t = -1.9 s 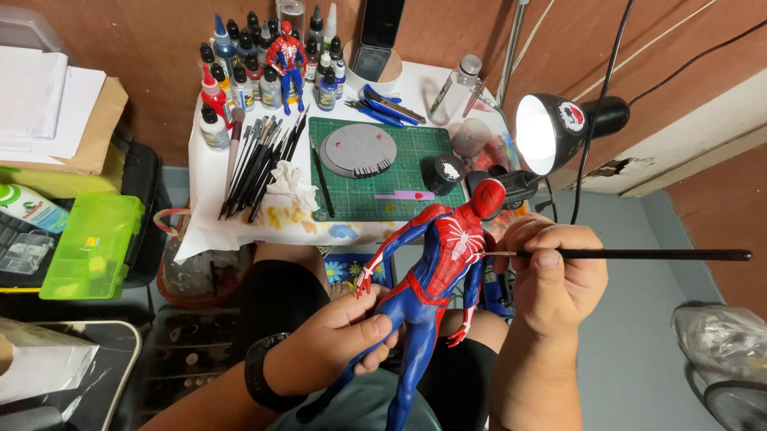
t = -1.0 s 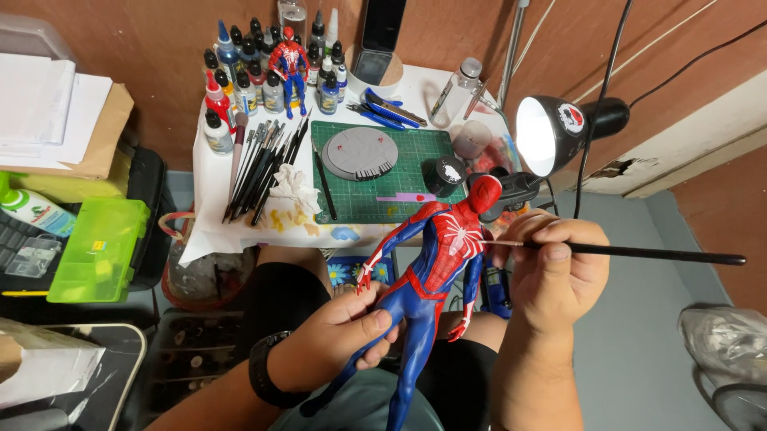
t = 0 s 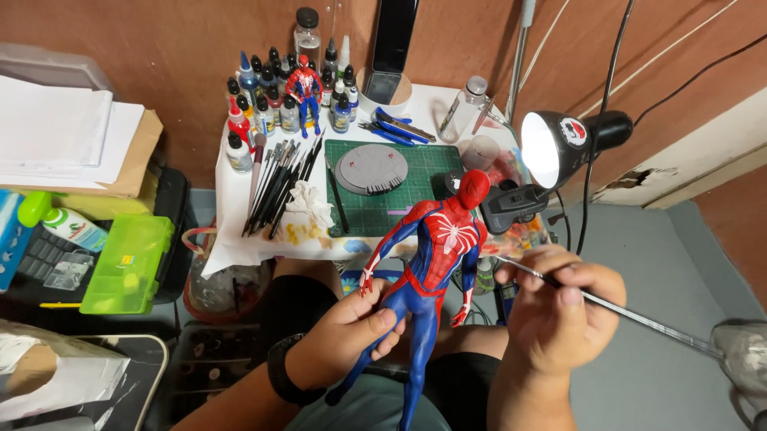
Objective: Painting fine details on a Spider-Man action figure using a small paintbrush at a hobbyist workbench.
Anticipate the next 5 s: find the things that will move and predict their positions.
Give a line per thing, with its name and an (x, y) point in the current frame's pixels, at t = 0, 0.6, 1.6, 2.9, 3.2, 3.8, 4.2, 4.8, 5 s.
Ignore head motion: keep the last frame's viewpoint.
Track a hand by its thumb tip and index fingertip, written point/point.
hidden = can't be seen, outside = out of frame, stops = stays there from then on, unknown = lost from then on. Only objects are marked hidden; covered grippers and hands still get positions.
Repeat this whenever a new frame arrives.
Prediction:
long black fine-tip paintbrush: (603, 303) (495, 350) stops
left hand: (395, 312)/(394, 318) (402, 307)/(414, 287) (404, 314)/(412, 290) (405, 315)/(412, 291) (404, 314)/(413, 292) (404, 315)/(412, 294) (403, 315)/(411, 295) (402, 314)/(411, 294) (402, 310)/(414, 288)
right hand: (567, 289)/(561, 281) (474, 323)/(491, 322) (467, 307)/(485, 312) stops

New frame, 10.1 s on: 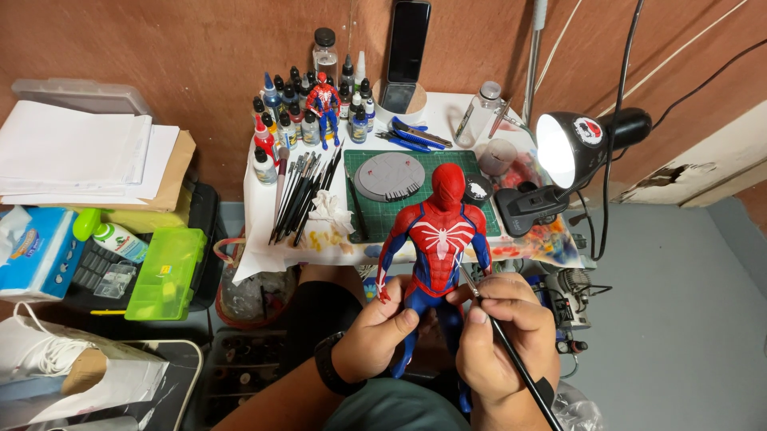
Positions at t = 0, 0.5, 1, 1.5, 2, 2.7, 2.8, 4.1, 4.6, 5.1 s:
long black fine-tip paintbrush: (509, 350) (509, 350) (510, 350) (509, 350) (509, 350) (509, 350) (509, 350) (510, 352) (511, 343) (527, 344)
right hand: (479, 309)/(495, 312) (479, 312)/(493, 315) (482, 312)/(497, 316) (478, 306)/(493, 309) (477, 310)/(492, 313) (478, 314)/(494, 318) (479, 314)/(493, 320) (479, 314)/(495, 315) (485, 309)/(500, 315) (499, 313)/(515, 312)

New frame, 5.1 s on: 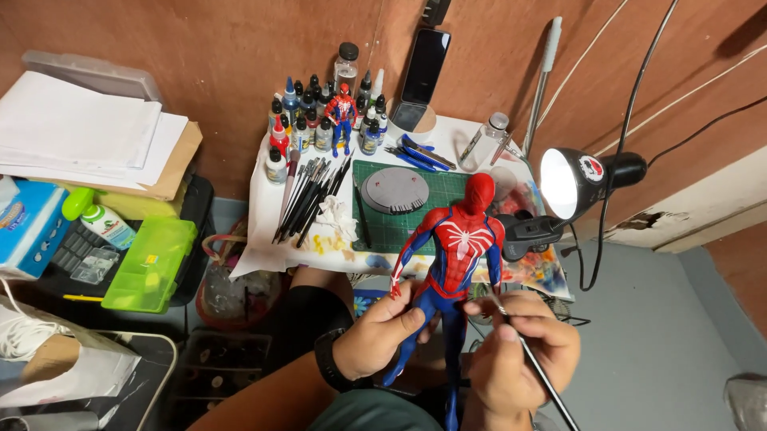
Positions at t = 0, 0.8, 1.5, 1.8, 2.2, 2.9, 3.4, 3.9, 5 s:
large Spider-Man action figure: (447, 289) (458, 306) (473, 320) stops
long black fine-tip paintbrush: (532, 359) (612, 336) (628, 353) (627, 356) (624, 354) (620, 352) stops
left hand: (421, 308)/(439, 303) (422, 326)/(428, 333) (434, 339)/(440, 341) (437, 340)/(438, 345) (435, 339)/(430, 344) stops
right hand: (507, 328)/(521, 328) (570, 329)/(564, 319) (574, 339)/(570, 334) (572, 339)/(568, 333) (566, 336)/(562, 332) (563, 335)/(560, 330) stops

